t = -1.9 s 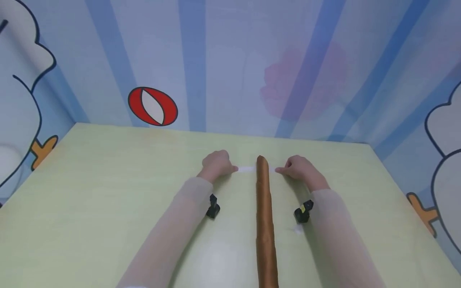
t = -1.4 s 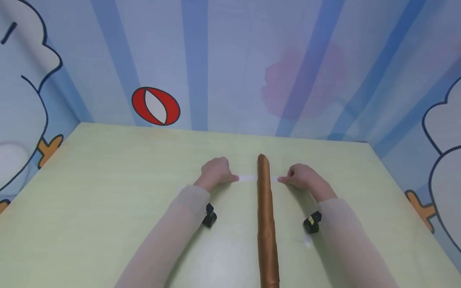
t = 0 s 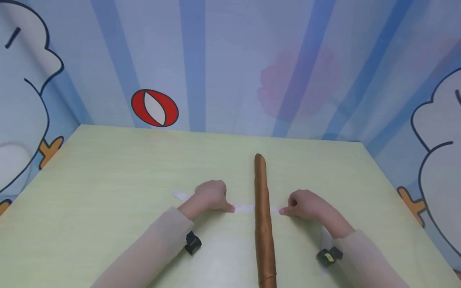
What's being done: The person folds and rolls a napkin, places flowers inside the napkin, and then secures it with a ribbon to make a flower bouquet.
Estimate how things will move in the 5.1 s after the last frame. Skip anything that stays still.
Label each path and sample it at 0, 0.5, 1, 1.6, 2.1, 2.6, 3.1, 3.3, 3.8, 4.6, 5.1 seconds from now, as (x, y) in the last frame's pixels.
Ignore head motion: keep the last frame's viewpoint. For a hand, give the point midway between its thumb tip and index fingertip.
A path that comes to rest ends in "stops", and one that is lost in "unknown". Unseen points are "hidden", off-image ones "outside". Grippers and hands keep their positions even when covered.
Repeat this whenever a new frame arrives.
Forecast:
white satin ribbon: (251, 209) (251, 212) (274, 214) (275, 212) (275, 212) (276, 205) (262, 201) (265, 196) (268, 198) (273, 199) (274, 200)
left hand: (226, 202) (221, 206) (218, 198) (217, 190) (223, 177) (253, 172) (272, 176) (275, 177) (264, 180) (270, 187) (269, 187)
right hand: (282, 207) (288, 208) (297, 199) (300, 192) (299, 186) (277, 182) (265, 185) (269, 184) (269, 182) (268, 186) (271, 186)

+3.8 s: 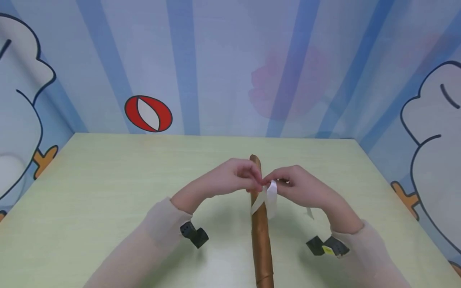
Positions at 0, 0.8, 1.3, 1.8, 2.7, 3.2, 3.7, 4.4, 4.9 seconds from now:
left hand: (257, 180) (264, 187) (263, 187) (264, 182) (261, 178) (263, 178) (265, 177) (265, 171) (265, 166)

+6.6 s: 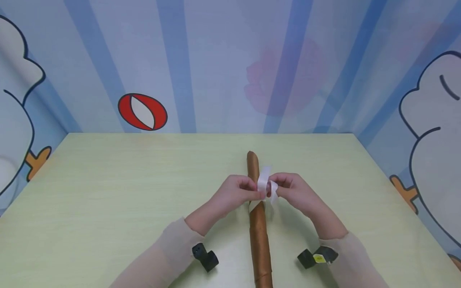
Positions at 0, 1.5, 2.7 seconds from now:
left hand: (258, 191) (256, 189) (248, 185)

